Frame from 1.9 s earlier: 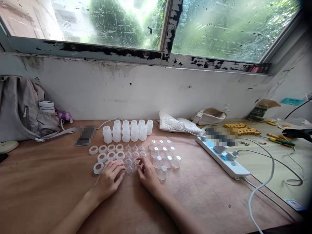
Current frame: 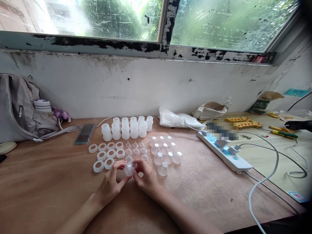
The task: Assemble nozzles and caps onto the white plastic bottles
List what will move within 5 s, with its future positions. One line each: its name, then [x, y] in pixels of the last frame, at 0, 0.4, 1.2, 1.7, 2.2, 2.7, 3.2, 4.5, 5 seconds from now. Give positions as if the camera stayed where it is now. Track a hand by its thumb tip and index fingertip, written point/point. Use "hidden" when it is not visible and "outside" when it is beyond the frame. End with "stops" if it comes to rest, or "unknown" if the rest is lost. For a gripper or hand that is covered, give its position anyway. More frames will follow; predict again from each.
clear silicone nozzle: [130, 167] [129, 170] [128, 171] [127, 167] [131, 170] [130, 172] [129, 173] [129, 176] [129, 178]
left hand: [127, 176]/[126, 165] [126, 175]/[128, 164] [126, 176]/[125, 167] [126, 171]/[125, 160] [129, 174]/[132, 163] [128, 173]/[130, 165] [127, 174]/[129, 168] [128, 173]/[127, 174] [129, 174]/[128, 175]
right hand: [135, 171]/[132, 164] [135, 178]/[130, 167] [133, 185]/[125, 173] [131, 177]/[125, 169] [133, 170]/[132, 163] [132, 173]/[129, 168] [132, 175]/[129, 171] [131, 172]/[132, 176] [131, 174]/[132, 176]

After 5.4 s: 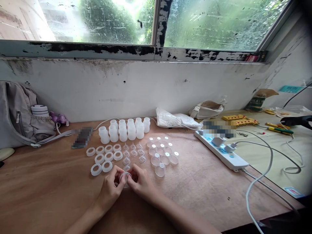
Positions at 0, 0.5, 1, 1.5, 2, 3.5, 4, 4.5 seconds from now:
white plastic screw ring: [125, 177] [124, 174] [125, 172] [125, 173] [123, 173] [130, 167] [135, 156] [131, 165]
clear silicone nozzle: [125, 179] [125, 177] [126, 175] [126, 176] [127, 172] [134, 166] [139, 156] [136, 163]
white plastic bottle: [104, 135] [104, 135] [104, 135] [104, 135] [104, 135] [105, 136] [119, 164] [118, 171]
left hand: [126, 176]/[124, 177] [125, 176]/[124, 175] [125, 176]/[125, 171] [124, 176]/[125, 171] [119, 171]/[124, 166] [108, 135]/[101, 131] [122, 169]/[121, 154] [122, 176]/[121, 163]
right hand: [127, 176]/[127, 177] [129, 177]/[128, 177] [130, 175]/[128, 173] [127, 177]/[128, 175] [129, 168]/[130, 170] [135, 162]/[137, 167] [143, 157]/[142, 156] [139, 160]/[137, 161]

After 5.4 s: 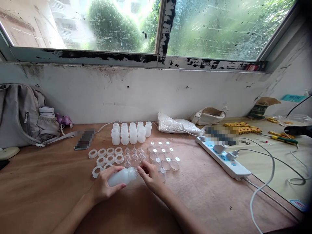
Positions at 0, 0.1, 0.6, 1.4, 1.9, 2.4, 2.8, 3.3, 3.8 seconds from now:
white plastic screw ring: [132, 174] [131, 173] [132, 167] [133, 171] [132, 172] [134, 176] [138, 179] [139, 182] [140, 178]
clear silicone nozzle: [136, 172] [136, 171] [135, 163] [136, 169] [137, 169] [139, 174] [143, 178] [144, 181] [144, 176]
white plastic bottle: [119, 178] [119, 177] [123, 181] [126, 181] [125, 179] [124, 180] [127, 182] [127, 186] [128, 185]
clear plastic dome cap: [162, 174] [162, 174] [162, 174] [162, 174] [162, 174] [156, 165] [149, 175] [148, 179] [147, 177]
left hand: [124, 183]/[125, 168] [123, 183]/[124, 168] [127, 184]/[132, 171] [131, 186]/[132, 174] [131, 185]/[127, 172] [130, 185]/[129, 170] [131, 190]/[132, 172] stops
right hand: [138, 166]/[144, 173] [138, 166]/[145, 173] [134, 174]/[132, 164] [126, 168]/[127, 169] [156, 169]/[155, 167] [160, 164]/[160, 160] [151, 172]/[151, 170] [145, 172]/[146, 178] [146, 168]/[145, 177]

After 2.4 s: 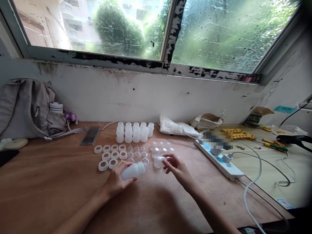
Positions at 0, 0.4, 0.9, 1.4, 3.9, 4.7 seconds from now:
white plastic screw ring: [141, 168] [144, 172] [145, 174] [146, 171] hidden [112, 127]
clear silicone nozzle: [146, 166] [149, 170] [150, 173] [150, 169] hidden [111, 124]
white plastic bottle: [131, 172] [133, 174] [134, 178] [134, 177] hidden [113, 134]
clear plastic dome cap: [158, 162] [152, 171] [151, 175] [150, 173] hidden [111, 124]
left hand: [135, 178]/[134, 165] [136, 182]/[137, 167] stops
right hand: [164, 160]/[163, 157] [155, 167]/[155, 166] [149, 168]/[150, 173] [150, 164]/[149, 172] [143, 161]/[140, 169] [136, 177]/[133, 166]

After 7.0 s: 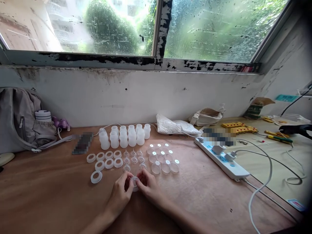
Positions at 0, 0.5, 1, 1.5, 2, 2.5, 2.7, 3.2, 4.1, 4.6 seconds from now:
clear silicone nozzle: [135, 185] [135, 180] [134, 180] [136, 181] [135, 180] [135, 181] [134, 182] [134, 186] [133, 184] [134, 177]
left hand: [134, 180]/[135, 182] [133, 179]/[134, 175] [134, 181]/[135, 177] [133, 183]/[135, 176] [132, 182]/[135, 176] [132, 183]/[134, 178] [133, 179]/[134, 179] [133, 180]/[133, 184] [134, 183]/[134, 181] [128, 177]/[133, 171]
right hand: [135, 180]/[137, 181] [136, 182]/[133, 176] [136, 181]/[134, 175] [136, 181]/[132, 174] [138, 183]/[132, 174] [137, 183]/[132, 177] [136, 181]/[133, 178] [135, 179]/[134, 183] [136, 184]/[135, 181] [136, 178]/[135, 174]

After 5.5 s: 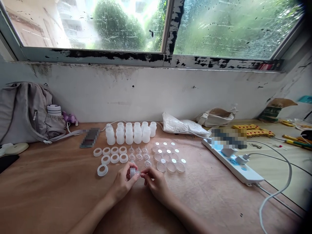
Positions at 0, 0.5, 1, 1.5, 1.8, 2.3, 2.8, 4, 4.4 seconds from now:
white plastic screw ring: [133, 173] [139, 177] [139, 180] [139, 178] [140, 172] [141, 173] [144, 169] [146, 175] [144, 171]
clear silicone nozzle: [138, 174] [145, 177] [144, 179] [144, 178] [145, 172] [146, 172] [148, 167] [150, 173] [149, 168]
white plastic bottle: [120, 136] [120, 136] [122, 135] [124, 139] [132, 175] [133, 176] [133, 175] [133, 181] [132, 179]
left hand: [139, 174]/[138, 171] [126, 145]/[125, 136] [123, 136]/[119, 131] [122, 136]/[120, 135] [125, 168]/[128, 165] [137, 181]/[132, 160] [135, 182]/[136, 164] [134, 189]/[139, 170] [136, 183]/[137, 170]
right hand: [142, 173]/[142, 176] [147, 171]/[149, 180] [146, 173]/[148, 181] [146, 173]/[147, 180] [149, 170]/[148, 175] [148, 171]/[148, 173] [153, 165]/[151, 166] [151, 165]/[158, 176] [151, 167]/[148, 163]

